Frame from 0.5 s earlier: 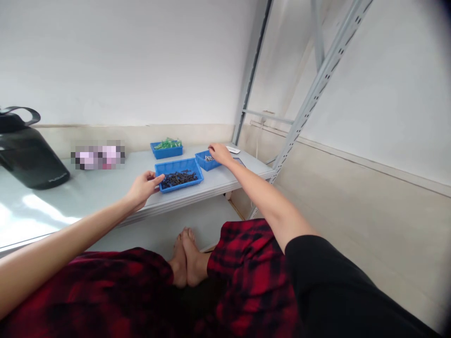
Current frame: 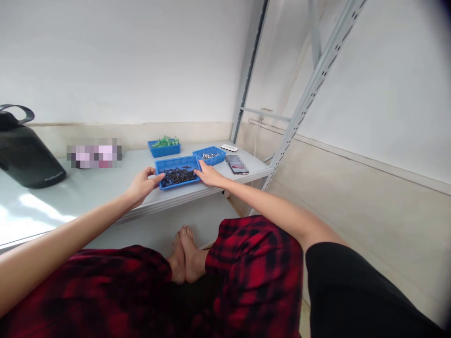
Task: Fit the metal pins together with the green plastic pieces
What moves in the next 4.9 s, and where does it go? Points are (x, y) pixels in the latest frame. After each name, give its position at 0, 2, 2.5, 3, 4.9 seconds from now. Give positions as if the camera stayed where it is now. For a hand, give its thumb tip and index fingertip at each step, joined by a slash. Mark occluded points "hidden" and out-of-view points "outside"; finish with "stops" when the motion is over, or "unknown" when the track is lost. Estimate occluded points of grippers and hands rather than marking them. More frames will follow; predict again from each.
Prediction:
blue plastic tray: (179, 173) (176, 160) (172, 155) (180, 153) (180, 153)
blue plastic tray: (164, 148) hidden hidden (153, 172) (150, 161)
green plastic pieces: (165, 143) hidden hidden (154, 166) (159, 160)
right hand: (194, 171)/(195, 167) (181, 164)/(189, 165) (175, 151)/(178, 149) (173, 162)/(178, 160) (158, 179)/(178, 148)

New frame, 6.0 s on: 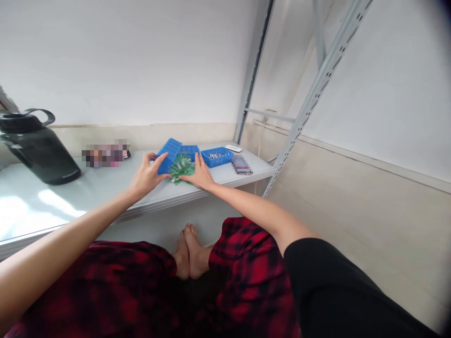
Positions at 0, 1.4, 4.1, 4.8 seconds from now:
blue plastic tray: (186, 153) (186, 153) hidden (154, 147)
blue plastic tray: (168, 157) (147, 148) (166, 144) (166, 144)
left hand: (169, 176)/(166, 157) (159, 151)/(150, 152) unknown
right hand: (177, 178)/(196, 152) (207, 157)/(203, 149) (184, 171)/(184, 161) (188, 176)/(181, 167)

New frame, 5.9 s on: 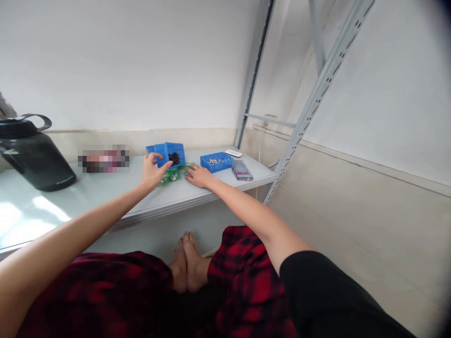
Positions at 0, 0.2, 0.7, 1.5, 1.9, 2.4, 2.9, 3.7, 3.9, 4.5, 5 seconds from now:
blue plastic tray: (169, 156) (170, 157) (173, 158) (171, 156) (171, 156) (166, 133) (198, 138) (193, 150) stops
blue plastic tray: (154, 150) (154, 150) (154, 150) (154, 150) (154, 150) (154, 150) (158, 151) (161, 152) (164, 150) (167, 152) (167, 152)
blue plastic tray: (216, 161) (216, 161) (216, 161) (216, 161) (216, 161) (216, 161) (216, 161) (216, 161) (216, 162) (215, 162) (208, 155)
small black screws: (173, 158) (175, 158) (180, 165) (181, 169) stops
silver metal pins: (217, 161) (217, 161) (217, 161) (217, 161) (217, 161) (217, 161) (217, 161) (217, 161) (216, 161) (213, 161) (205, 154)
left hand: (171, 162)/(163, 159) (174, 167)/(165, 162) (175, 171)/(168, 164) (173, 171)/(166, 161) (172, 170)/(166, 162) (160, 138)/(149, 133) (163, 152)/(159, 151) (161, 152)/(165, 148) (163, 151)/(164, 150) (165, 158)/(166, 155) (162, 175)/(164, 175)
right hand: (185, 177)/(184, 169) (185, 176)/(186, 167) (184, 178)/(189, 160) (183, 178)/(190, 160) (184, 178)/(188, 162) (190, 155)/(184, 143) (207, 141)/(203, 139) (207, 152)/(204, 152) (214, 158)/(208, 158) (221, 166)/(217, 165) (213, 160)/(206, 160)

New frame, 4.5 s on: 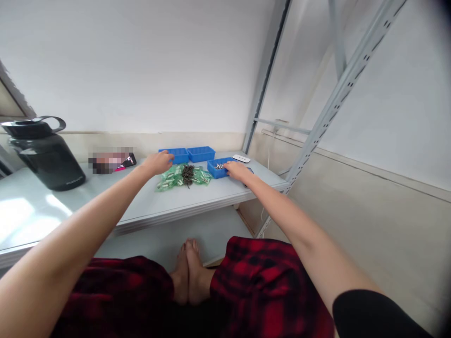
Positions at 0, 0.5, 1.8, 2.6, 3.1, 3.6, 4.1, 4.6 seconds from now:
blue plastic tray: (223, 168) (216, 160) (161, 156) (174, 158) (173, 157) (169, 154) (167, 154) (165, 150)
silver metal pins: (221, 166) (212, 159) (162, 156) (180, 166) (187, 176) stops
left hand: (172, 162)/(173, 159) (168, 180)/(170, 180) (151, 156)/(150, 156) (175, 168)/(163, 154) (173, 168)/(162, 152) (170, 167)/(161, 150) (168, 168)/(158, 149) (167, 166)/(155, 146)
right hand: (229, 172)/(224, 171) (221, 166)/(214, 166) (200, 172)/(197, 167) (202, 185)/(203, 172) (199, 186)/(203, 171) (208, 184)/(203, 172) (191, 202)/(193, 200) (190, 198)/(189, 195)

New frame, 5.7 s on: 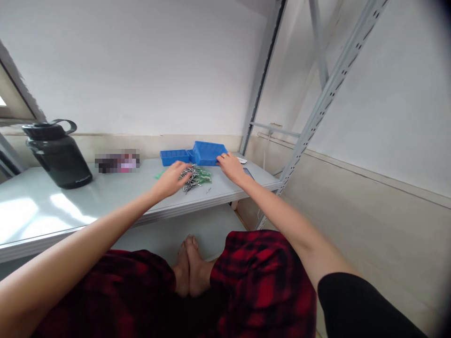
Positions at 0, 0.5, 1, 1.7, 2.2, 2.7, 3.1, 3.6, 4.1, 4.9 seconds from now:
blue plastic tray: (201, 155) (201, 155) (201, 155) (201, 155) (200, 155) (204, 154) (210, 157) stops
blue plastic tray: (175, 158) (175, 158) (175, 158) (175, 158) (175, 158) (175, 158) (175, 158) (175, 158) (177, 157) (185, 158)
blue plastic tray: (210, 154) (219, 165) (219, 164) (221, 170) (221, 175) stops
left hand: (192, 176)/(193, 171) (206, 205)/(206, 197) (205, 201)/(201, 195) (203, 204)/(202, 197) (202, 205)/(205, 199) (199, 202)/(207, 199) (197, 196)/(201, 195) (181, 187)/(185, 185) (177, 151)/(175, 154) (190, 158)/(191, 159)
right hand: (218, 163)/(216, 162) (225, 164)/(222, 164) (227, 167)/(225, 165) (218, 169)/(216, 168) (212, 155)/(211, 153) (206, 155)/(205, 155) (206, 156)/(205, 154) (202, 157)/(206, 157) (209, 161)/(207, 161) (215, 169)/(211, 164)

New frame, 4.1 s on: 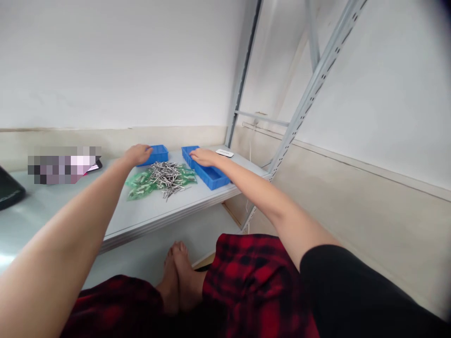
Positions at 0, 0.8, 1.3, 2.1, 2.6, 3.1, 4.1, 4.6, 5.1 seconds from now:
blue plastic tray: (151, 155) (162, 156) (157, 153) (168, 155) stops
left hand: (151, 148)/(149, 151) (169, 155)/(170, 156) (160, 152)/(162, 150) (167, 151)/(170, 146) (149, 180)/(148, 170) (155, 190)/(149, 177) (157, 188)/(151, 174) (143, 188)/(150, 183) (137, 174)/(144, 172)
right hand: (192, 157)/(190, 158) (199, 167)/(194, 161) (198, 166)/(195, 162) (202, 163)/(192, 157) (163, 193)/(163, 178) (152, 192)/(164, 170) (158, 189)/(171, 169) stops

